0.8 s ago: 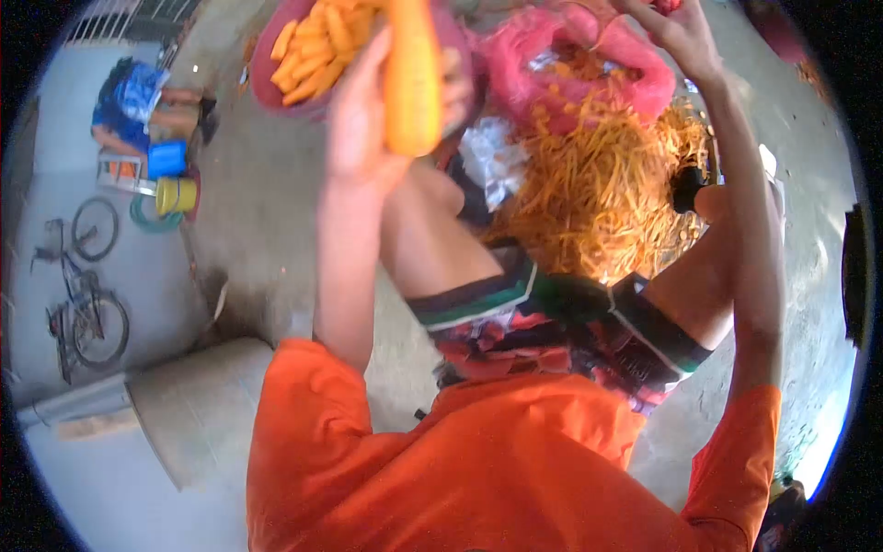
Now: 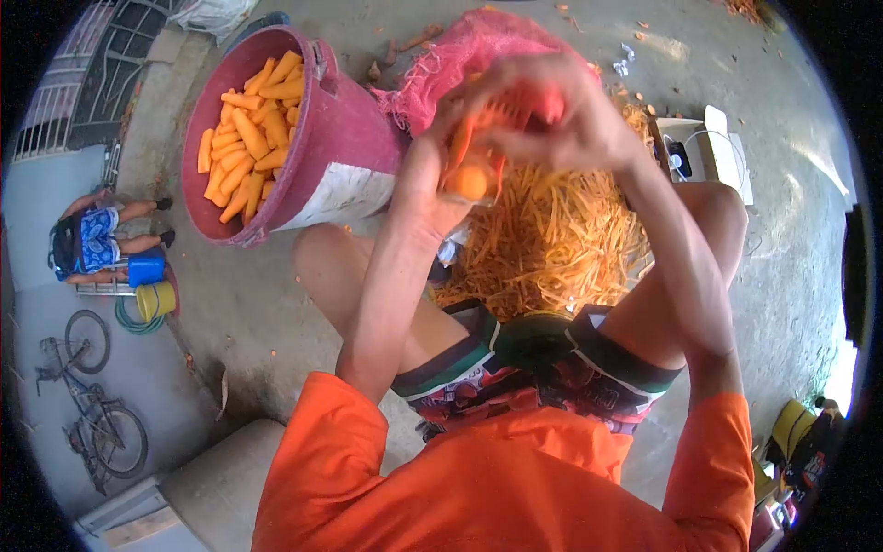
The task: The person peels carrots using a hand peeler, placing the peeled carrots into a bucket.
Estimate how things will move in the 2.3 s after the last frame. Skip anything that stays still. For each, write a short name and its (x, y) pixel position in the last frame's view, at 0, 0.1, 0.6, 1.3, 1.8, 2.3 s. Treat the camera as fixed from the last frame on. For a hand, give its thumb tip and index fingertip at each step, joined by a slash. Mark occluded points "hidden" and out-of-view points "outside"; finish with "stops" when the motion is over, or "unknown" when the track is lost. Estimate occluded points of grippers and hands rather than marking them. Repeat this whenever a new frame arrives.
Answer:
peeled carrot: (473, 155) (470, 145) (416, 123) (413, 131) hidden hidden
red hand peeler: (517, 110) (587, 25) (543, 59) (570, 87) (585, 105) (585, 105)
red-handled knife: hidden hidden hidden hidden (590, 29) (612, 9)
left hand: (448, 98)/(482, 96) (448, 108)/(489, 111) (415, 107)/(392, 79) (428, 130)/(398, 110) (433, 81)/(449, 78) (496, 150)/(496, 151)
right hand: (490, 130)/(480, 109) (540, 38)/(539, 16) (534, 71)/(528, 50) (521, 87)/(521, 69) (577, 52)/(585, 36) (604, 31)/(605, 11)

